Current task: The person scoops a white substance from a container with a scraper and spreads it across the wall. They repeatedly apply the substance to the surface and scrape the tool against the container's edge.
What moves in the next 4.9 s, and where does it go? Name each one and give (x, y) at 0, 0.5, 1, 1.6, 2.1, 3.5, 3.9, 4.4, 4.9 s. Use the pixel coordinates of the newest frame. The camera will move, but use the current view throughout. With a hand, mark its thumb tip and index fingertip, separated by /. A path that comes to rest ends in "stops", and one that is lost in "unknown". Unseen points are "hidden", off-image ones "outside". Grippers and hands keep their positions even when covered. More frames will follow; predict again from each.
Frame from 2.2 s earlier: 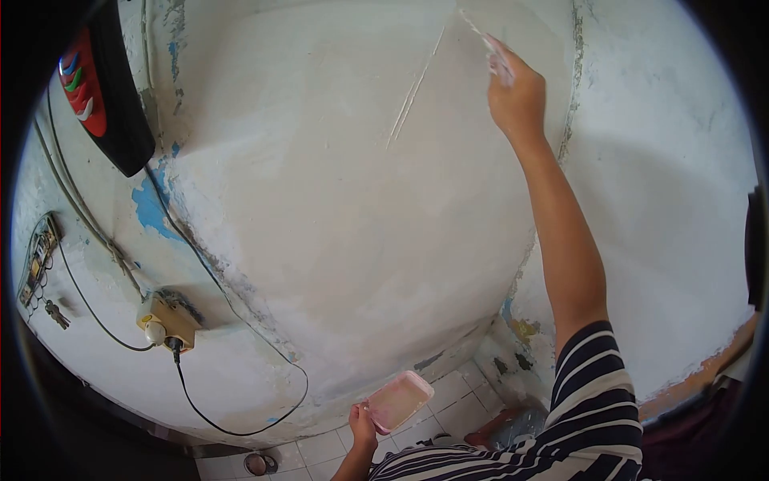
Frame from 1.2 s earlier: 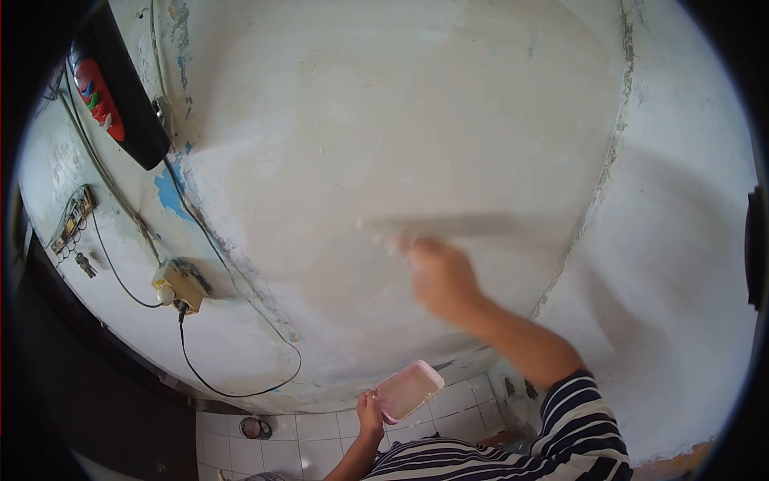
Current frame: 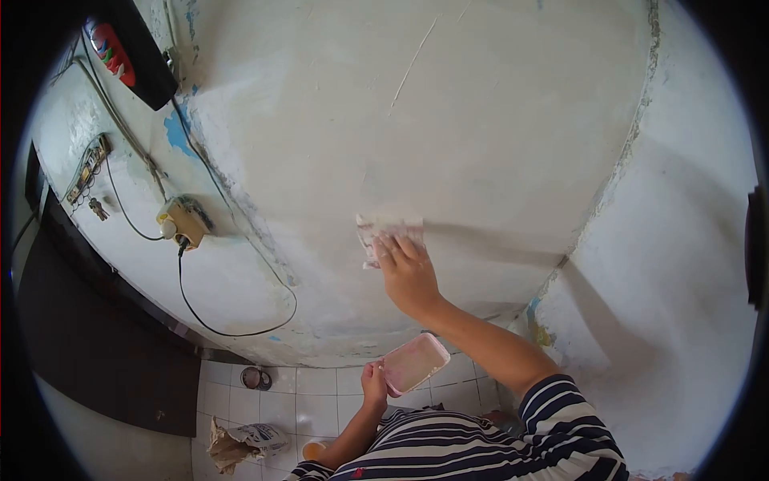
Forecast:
red plastic scraper: (387, 237) (389, 181) (401, 119) (403, 148) (387, 234) (440, 202) (407, 194) (481, 0) (457, 28)
pink rectangular plastic container: (415, 363) (400, 365) (374, 360) (350, 358) (357, 354) (402, 354) (409, 354) (409, 362) (388, 351)
left hand: (379, 361)/(383, 367) (368, 359)/(372, 366) (339, 348)/(345, 354) (322, 346)/(325, 352) (328, 340)/(332, 347) (367, 347)/(373, 350) (375, 350)/(380, 354) (375, 358)/(380, 360) (355, 343)/(360, 349)
right hand: (384, 259)/(379, 237) (387, 208)/(381, 184) (410, 155)/(404, 114) (397, 178)/(395, 140) (392, 258)/(382, 232) (458, 234)/(445, 206) (412, 215)/(403, 191) (490, 21)/(483, 1) (471, 63)/(462, 35)

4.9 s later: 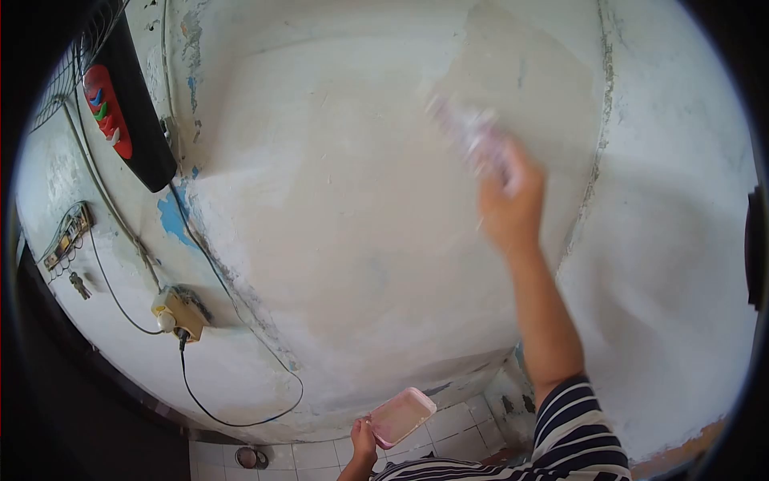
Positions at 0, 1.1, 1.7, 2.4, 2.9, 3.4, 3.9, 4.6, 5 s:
red plastic scraper: (471, 130) (430, 170) (443, 156) (433, 65) outside (421, 95) (371, 229) (414, 229) (387, 96)
pink rectangular plastic container: (400, 417) (381, 419) (386, 419) (387, 414) (384, 418) (386, 416) (383, 413) (378, 420) (382, 422)
left hand: (366, 416)/(371, 420) (346, 415)/(353, 414) (353, 413)/(359, 414) (350, 410)/(359, 407) (347, 416)/(353, 411) (351, 417)/(358, 413) (352, 412)/(357, 415) (346, 419)/(351, 421) (349, 419)/(355, 419)
right hand: (483, 163)/(476, 136) (448, 198)/(427, 173) (455, 185)/(443, 153) (450, 101)/(437, 69) (480, 2)/outside (444, 137)/(418, 96) (391, 256)/(369, 234) (429, 245)/(408, 214) (397, 134)/(387, 100)

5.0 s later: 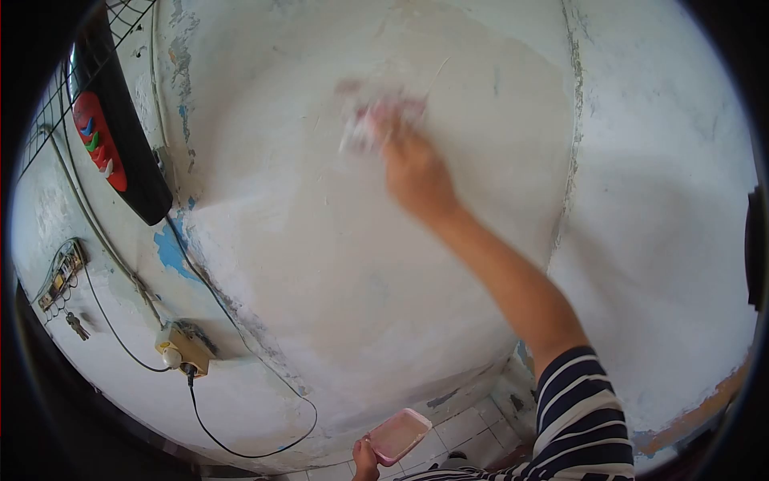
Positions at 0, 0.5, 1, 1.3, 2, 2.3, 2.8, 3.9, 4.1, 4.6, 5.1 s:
red plastic scraper: (376, 115) (418, 60) (456, 32) (371, 98) (348, 220) (454, 74) (400, 226) (392, 280) (439, 259) (334, 214) (366, 190)
right hand: (388, 151)/(377, 119) (434, 94)/(424, 61) (463, 54)/(448, 17) (397, 126)/(374, 103) (374, 243)/(344, 226) (455, 96)/(441, 57) (427, 250)/(403, 220) (428, 297)/(400, 275) (451, 271)/(435, 248) (349, 245)/(333, 218) (379, 222)/(368, 193)

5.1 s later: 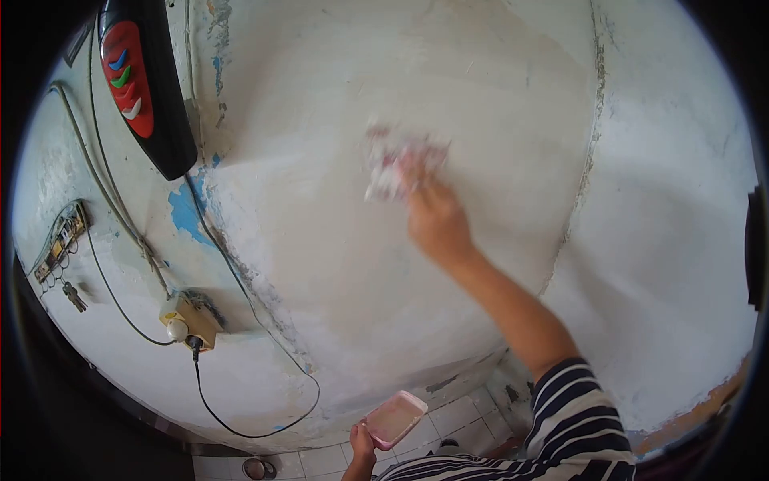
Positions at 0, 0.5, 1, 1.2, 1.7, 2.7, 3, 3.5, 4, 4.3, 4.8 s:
red plastic scraper: (402, 161) (424, 122) (410, 122) (372, 216) (379, 178) (393, 154) (452, 109) (378, 215) (361, 217) (393, 119) (390, 123)
pink rectangular plastic container: (395, 418) (402, 423) (400, 426) (406, 425) (411, 429) (418, 425) (419, 421) (425, 416) (417, 418) (420, 423) (415, 425)
left hand: (363, 418)/(369, 420) (369, 424)/(373, 424) (368, 425)/(374, 428) (375, 426)/(380, 430) (379, 427)/(384, 432) (387, 430)/(393, 433) (386, 427)/(392, 429) (393, 420)/(396, 423) (387, 424)/(392, 428) (389, 428)/(393, 431) (383, 431)/(387, 430)
right hand: (412, 195)/(405, 165) (437, 166)/(425, 130) (425, 155)/(414, 122) (390, 240)/(376, 216) (388, 214)/(377, 184) (407, 188)/(397, 158) (470, 136)/(448, 102) (402, 233)/(385, 208) (370, 242)/(356, 215) (400, 153)/(394, 116) (404, 160)/(396, 120)

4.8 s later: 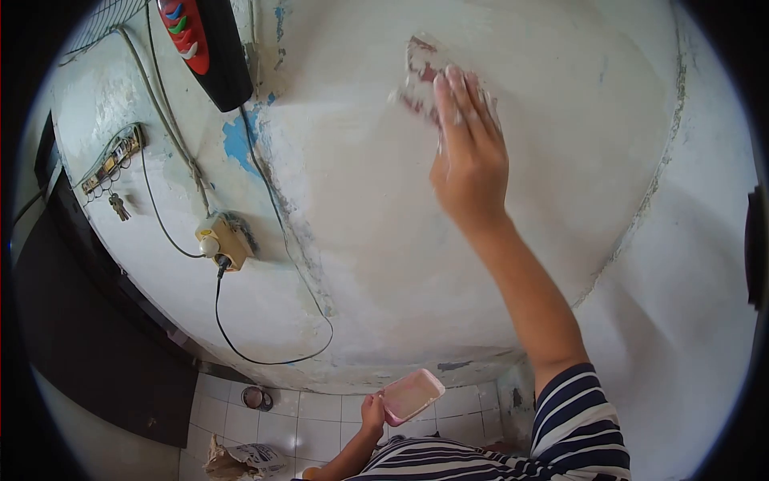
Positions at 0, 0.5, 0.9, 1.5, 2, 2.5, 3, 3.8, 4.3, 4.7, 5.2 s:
red plastic scraper: (437, 84) (427, 106) (396, 182) (480, 310) (486, 374) (511, 384) (538, 361) (519, 378) (508, 395) (502, 385) (492, 399)
pink rectangular plastic container: (411, 397) (403, 389) (400, 386) (419, 374) (454, 368) (474, 370) (484, 378) (487, 383) (485, 390) (489, 392) (486, 397)
left hand: (379, 393)/(383, 393) (373, 384)/(377, 388) (371, 378)/(374, 384) (381, 373)/(388, 372) (428, 374)/(429, 377) (442, 377)/(445, 380) (464, 383)/(456, 380) (469, 380)/(462, 380) (476, 381)/(465, 384) (469, 384)/(465, 385) (464, 388)/(462, 384)
right hand: (449, 124)/(442, 81) (447, 145)/(432, 106) (410, 207)/(395, 187) (491, 327)/(492, 309) (500, 378)/(497, 365) (523, 387)/(518, 374) (552, 365)/(550, 352) (532, 376)/(515, 370) (518, 384)/(501, 377) (512, 383)/(500, 377) (503, 394)/(491, 389)

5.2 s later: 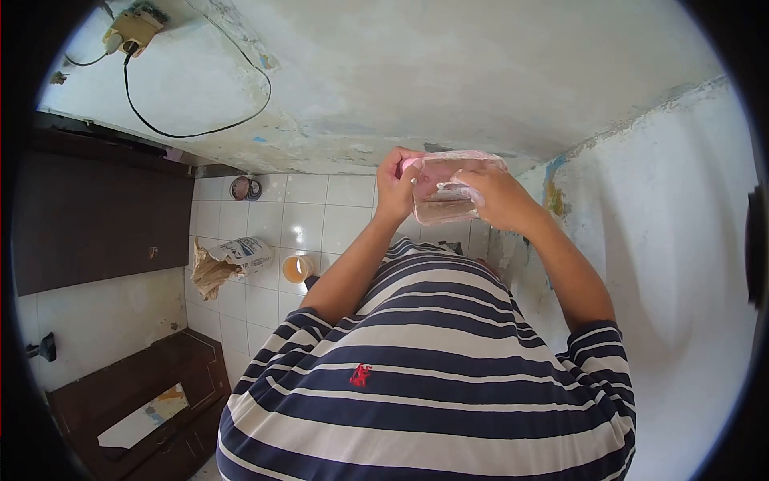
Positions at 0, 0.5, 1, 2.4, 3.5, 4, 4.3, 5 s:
pink rectangular plastic container: (451, 186) (459, 193) (457, 193) (338, 193) (322, 185) (316, 187) (321, 190) (324, 190)
left hand: (420, 163)/(421, 158) (425, 163)/(430, 163) (425, 161)/(425, 172) (306, 162)/(308, 171) (294, 160)/(297, 167) (289, 160)/(291, 169) (294, 162)/(295, 171) (298, 161)/(299, 170)
right hand: (474, 191)/(457, 176) (469, 204)/(453, 187) (483, 197)/(473, 185) unknown

